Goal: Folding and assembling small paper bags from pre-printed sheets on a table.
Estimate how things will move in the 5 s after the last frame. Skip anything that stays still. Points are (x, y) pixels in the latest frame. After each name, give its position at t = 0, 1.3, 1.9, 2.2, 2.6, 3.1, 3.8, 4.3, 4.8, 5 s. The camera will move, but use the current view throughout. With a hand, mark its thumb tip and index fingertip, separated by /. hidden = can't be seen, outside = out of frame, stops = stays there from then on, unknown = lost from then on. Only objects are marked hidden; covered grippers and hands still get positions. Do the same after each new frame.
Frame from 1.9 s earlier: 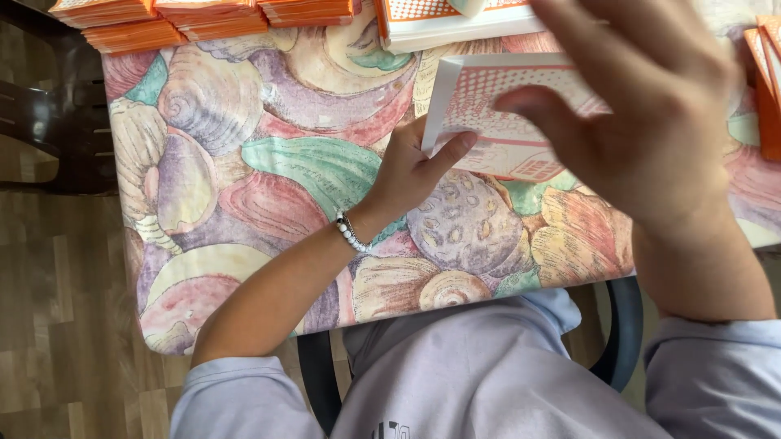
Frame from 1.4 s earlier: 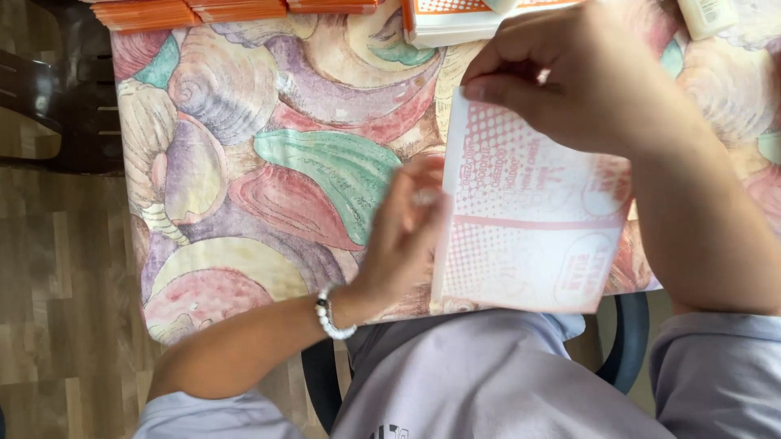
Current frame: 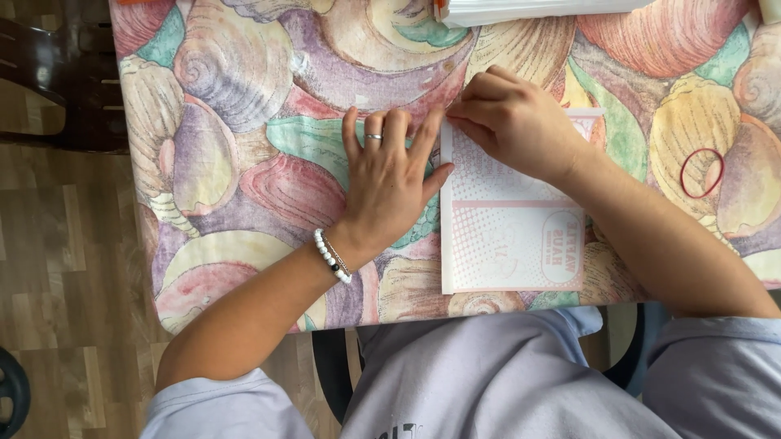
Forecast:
left hand: (453, 163)/(439, 107) (447, 163)/(451, 111) (451, 176)/(448, 146) (453, 171)/(464, 134) (455, 175)/(460, 116) (453, 177)/(464, 113) (452, 174)/(464, 112) (455, 175)/(466, 111) (464, 115)/(477, 99) (459, 108)/(476, 95)
right hand: (451, 117)/(450, 114) (477, 125)/(477, 123) (475, 127)/(490, 132) (490, 128)/(490, 126) (499, 132)/(500, 125) (507, 133)/(498, 115) (572, 116)/(559, 109) (600, 109)/(570, 111) (594, 92)/(567, 100) (577, 99)/(571, 105)

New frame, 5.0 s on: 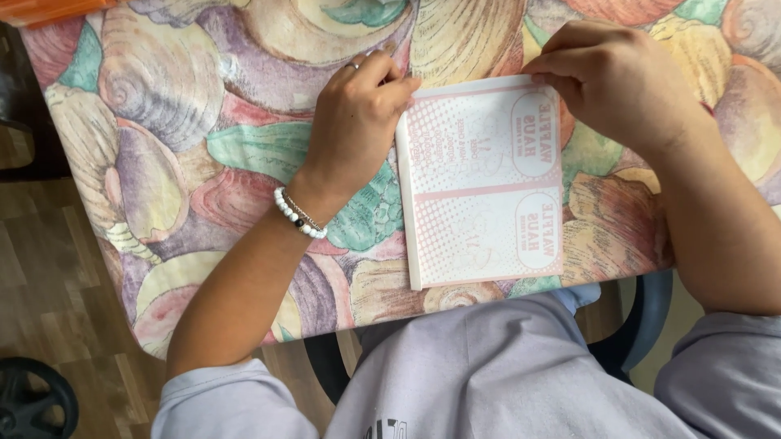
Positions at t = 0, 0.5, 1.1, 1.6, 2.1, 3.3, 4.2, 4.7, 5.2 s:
left hand: (405, 95)/(420, 79) (473, 189)/(494, 151) (469, 251)/(507, 221) (465, 251)/(506, 222) (396, 81)/(412, 65) (390, 86)/(400, 109) (419, 97)/(419, 111) (405, 90)/(406, 125) (417, 96)/(416, 118)
right hand: (538, 66)/(532, 73) (549, 73)/(529, 66) (545, 72)/(525, 65) (534, 74)/(526, 67) (532, 77)/(526, 70) (555, 69)/(532, 80) (536, 106)/(513, 104) (515, 99)/(529, 110) (516, 97)/(531, 106)

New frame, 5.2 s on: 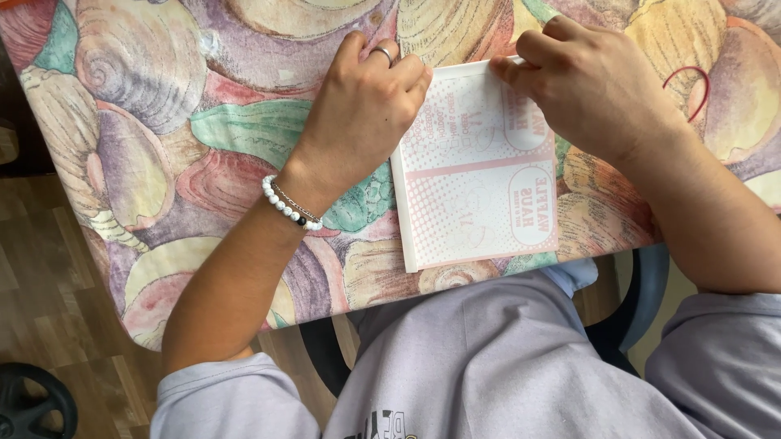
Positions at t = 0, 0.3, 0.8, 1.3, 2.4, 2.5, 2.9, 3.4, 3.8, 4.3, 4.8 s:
left hand: (404, 67)/(404, 92) (420, 107)/(437, 77) (428, 109)/(444, 73) (422, 114)/(450, 67) (433, 117)/(460, 64) (429, 109)/(458, 62) (439, 108)/(461, 62) (439, 114)/(456, 63) (417, 92)/(426, 78) (416, 91)/(420, 86) (413, 110)/(406, 66)
right hand: (506, 69)/(522, 79) (558, 56)/(536, 68) (537, 62)/(556, 92) (558, 66)/(538, 64) (551, 57)/(544, 73) (546, 70)/(513, 63) (541, 70)/(487, 67) (607, 34)/(579, 36) (530, 92)/(513, 67) (509, 82)/(489, 76) (560, 62)/(544, 45)

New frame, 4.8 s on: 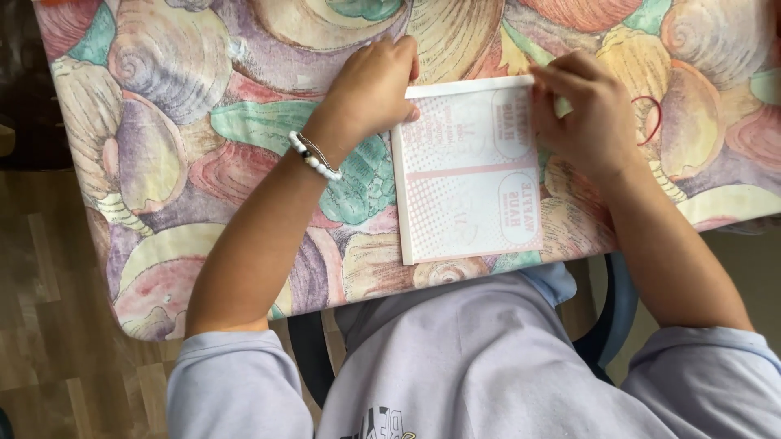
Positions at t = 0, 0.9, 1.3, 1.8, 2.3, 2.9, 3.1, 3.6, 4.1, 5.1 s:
orange and white printed paper bag sheet: (469, 171) (540, 82) (529, 121) (497, 111) (489, 82) (519, 64) (517, 66) (507, 75) (516, 76) (504, 139)
left hand: (414, 120)/(410, 81) (458, 94)/(468, 60) (437, 71)/(455, 61) (440, 47)/(444, 12) (463, 75)/outside (451, 53)/(435, 35) (456, 54)/(447, 38) (444, 45)/(436, 24) (491, 112)/(487, 70) (516, 133)/(516, 122)
right hand: (541, 83)/(528, 69) (591, 68)/(601, 42) (582, 112)/(585, 82) (601, 184)/(620, 57) (488, 61)/outside (529, 54)/(570, 21) (532, 51)/(565, 22) (521, 70)/(554, 54) (540, 127)/(572, 15) (526, 123)/(533, 122)

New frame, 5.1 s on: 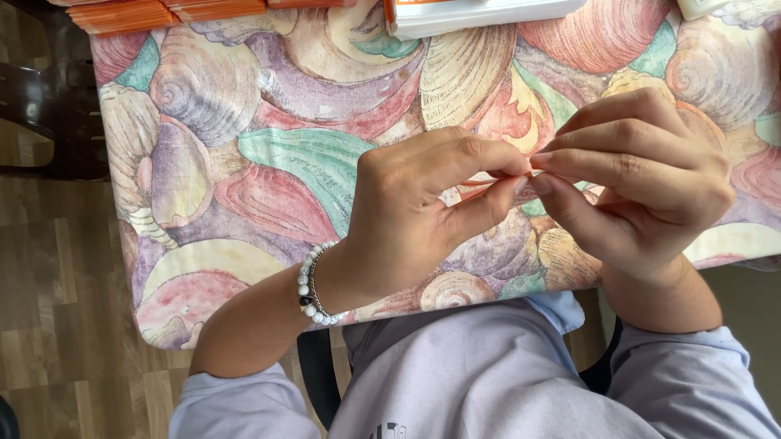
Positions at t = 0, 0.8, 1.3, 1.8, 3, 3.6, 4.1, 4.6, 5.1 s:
orange and white printed paper bag sheet: (512, 182) (510, 206) (514, 190) (516, 173) (516, 179) (514, 170) (498, 158) (490, 165) (502, 174)
left hand: (523, 179)/(523, 170) (507, 146)/(497, 146) (523, 162)/(523, 158) (535, 180)/(493, 128) (517, 157)/(531, 137) (511, 155)/(520, 137) (470, 113)/(479, 110) (448, 139)/(488, 124) (454, 123)/(470, 122)
right hand: (533, 168)/(540, 166) (551, 154)/(550, 147) (542, 146)/(537, 143) (537, 155)/(547, 152) (530, 147)/(541, 138) (525, 150)/(532, 139) (561, 166)/(588, 148) (523, 181)/(552, 148) (585, 179)/(633, 107)

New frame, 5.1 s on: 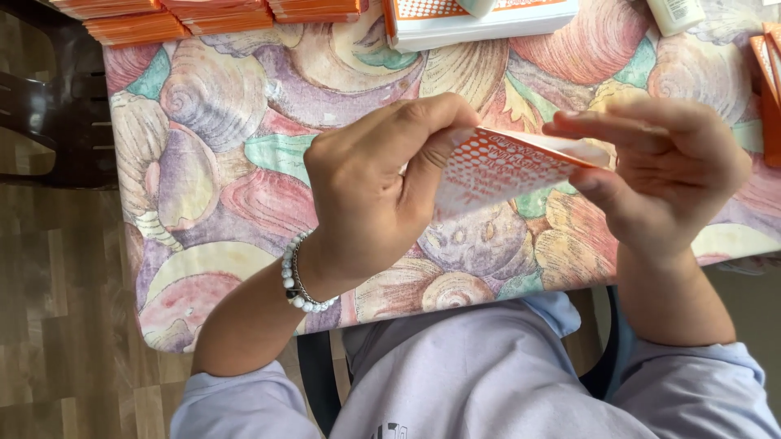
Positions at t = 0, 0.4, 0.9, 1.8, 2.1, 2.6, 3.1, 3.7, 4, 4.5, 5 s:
orange and white printed paper bag sheet: (498, 168) (515, 165) (512, 192) (528, 162) (561, 164) (514, 108) (491, 158) (484, 159) (486, 161) (487, 161) (481, 163)
left hand: (455, 117)/(469, 116) (465, 122)/(475, 121) (466, 127)/(476, 128) (461, 145)/(487, 138) (503, 141)/(507, 141) (449, 124)/(450, 126) (446, 195)/(461, 159) (446, 205)/(458, 155) (445, 208)/(455, 153) stops
right hand: (575, 174)/(615, 108) (594, 137)/(609, 119) (587, 153)/(615, 145) (607, 139)/(624, 149) (615, 65)/(625, 66) (472, 147)/(473, 145) (472, 203)/(468, 205) (506, 199)/(490, 196) (513, 201)/(502, 190) (508, 171)/(493, 159) (518, 122)/(500, 129)

